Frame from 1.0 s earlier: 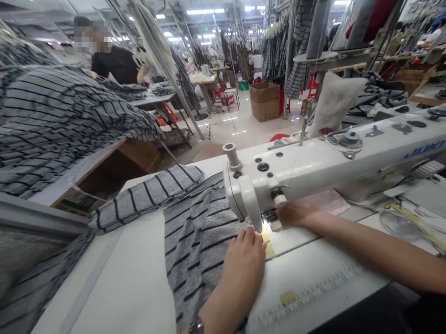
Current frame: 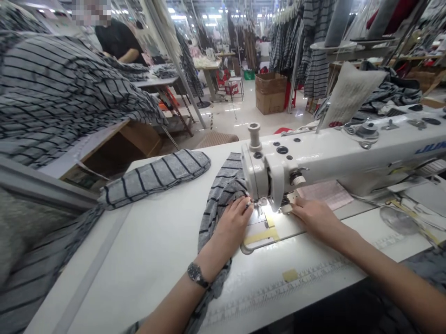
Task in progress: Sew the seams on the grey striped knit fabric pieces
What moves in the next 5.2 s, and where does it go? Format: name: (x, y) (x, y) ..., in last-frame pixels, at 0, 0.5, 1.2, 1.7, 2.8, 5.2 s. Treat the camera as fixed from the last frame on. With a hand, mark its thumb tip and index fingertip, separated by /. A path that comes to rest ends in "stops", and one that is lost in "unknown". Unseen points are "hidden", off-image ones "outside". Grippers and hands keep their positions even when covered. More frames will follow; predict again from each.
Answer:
grey striped knit fabric piece: (220, 199) (189, 271) (187, 278) (184, 270) (195, 313) outside
red-handled thread snips: (292, 234) (259, 271) (257, 277) (256, 282) hidden hidden
left hand: (238, 214)/(250, 208) (233, 327)/(243, 298) outside/(249, 297) (232, 319)/(243, 303) (251, 289)/(258, 268) (230, 326)/(218, 320)
right hand: (295, 211)/(287, 209) (259, 267)/(267, 263) (245, 284)/(255, 269) (249, 303)/(252, 275) (260, 256)/(269, 253) (338, 303)/(345, 309)

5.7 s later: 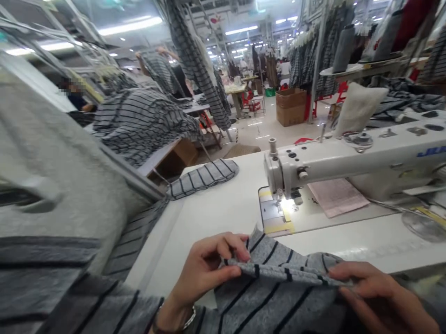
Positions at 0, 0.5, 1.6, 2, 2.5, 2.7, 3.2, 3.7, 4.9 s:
grey striped knit fabric piece: (279, 289) (263, 273) (311, 236) (309, 237) (306, 236) (307, 236) (305, 242) (243, 232) (244, 230)
left hand: (242, 267)/(223, 270) (249, 235)/(248, 231) (275, 215)/(278, 219) (277, 215)/(278, 215) (276, 214)/(279, 211) (276, 214)/(279, 212) (275, 220)/(279, 213) (275, 208)/(271, 204) (283, 246)/(287, 234)
right hand: (343, 293)/(350, 295) (320, 261)/(328, 268) (325, 195)/(330, 198) (327, 196)/(330, 198) (327, 195)/(323, 194) (327, 195)/(323, 193) (327, 195)/(323, 194) (294, 264)/(283, 260) (306, 263)/(294, 263)

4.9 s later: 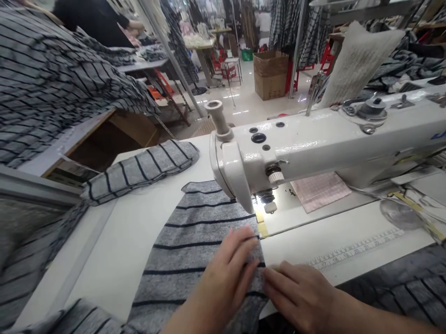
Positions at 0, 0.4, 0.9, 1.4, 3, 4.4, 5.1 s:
grey striped knit fabric piece: (195, 255) (194, 253) (192, 230) (191, 207) (192, 207) (193, 205) (201, 198)
left hand: (253, 268)/(259, 249) (249, 270)/(265, 256) (246, 247)/(260, 234) (244, 219)/(245, 219) (245, 223)/(254, 224) (238, 219)/(246, 214) (235, 214)/(245, 211)
right hand: (283, 300)/(267, 290) (277, 289)/(271, 290) (268, 263)/(264, 265) (263, 223)/(250, 219) (270, 220)/(258, 222) (267, 206)/(263, 200) (277, 210)/(267, 214)

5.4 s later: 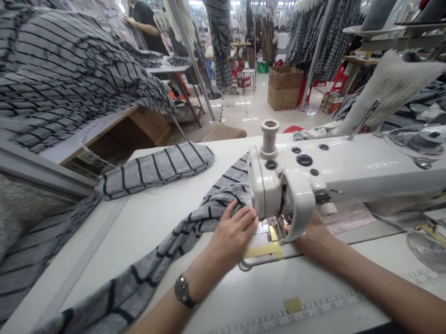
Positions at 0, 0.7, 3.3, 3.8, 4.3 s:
grey striped knit fabric piece: (220, 199) (199, 256) (222, 293) (220, 279) (219, 266)
left hand: (251, 225)/(259, 228) (229, 258)/(238, 256) (240, 195)/(234, 199) unknown
right hand: (292, 227)/(283, 231) outside outside unknown

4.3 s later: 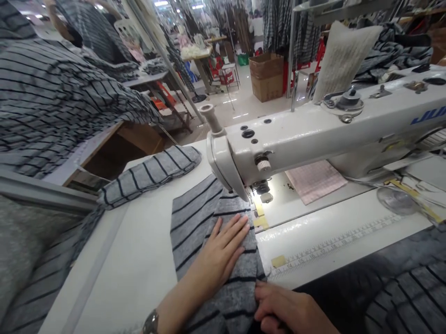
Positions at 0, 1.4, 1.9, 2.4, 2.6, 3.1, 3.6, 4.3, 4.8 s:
grey striped knit fabric piece: (209, 243) (207, 204) (210, 209) (209, 210) (208, 212) (206, 205) (206, 193) (222, 286) (220, 281)
red-handled thread snips: hidden hidden hidden hidden hidden hidden hidden (336, 299) (338, 280)
left hand: (242, 250)/(253, 231) (242, 212)/(250, 208) (239, 242)/(246, 242) (247, 229)/(248, 234) (254, 235)/(256, 236) (254, 232)/(256, 224) (244, 209)/(247, 208) (236, 234)/(238, 223) (237, 228)/(243, 223)
right hand: (267, 325)/(263, 332) (273, 203)/(277, 206) (268, 222)/(261, 223) (267, 223)/(263, 222) (269, 223)/(264, 222) (267, 224)/(262, 221) (265, 220)/(263, 221) (290, 318)/(277, 317) (304, 303)/(280, 301)

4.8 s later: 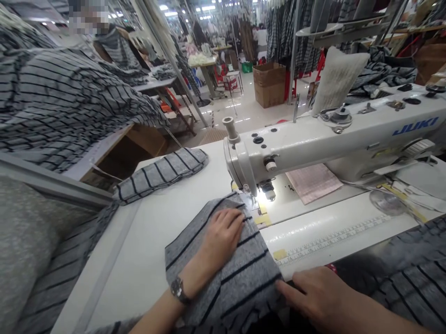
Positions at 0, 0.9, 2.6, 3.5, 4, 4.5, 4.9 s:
grey striped knit fabric piece: (226, 267) (229, 245) (228, 257) (217, 242) (215, 236) (214, 246) (216, 242)
red-handled thread snips: (331, 269) (287, 201) (289, 201) (286, 199) (286, 198) (287, 197) (288, 194)
left hand: (242, 222)/(247, 218) (228, 204)/(228, 212) unknown
right hand: (301, 290)/(280, 286) (257, 229)/(253, 219) (259, 228)/(251, 218) (260, 233)/(259, 224) (261, 228)/(260, 221) (265, 227)/(270, 225) (263, 217)/(257, 212)

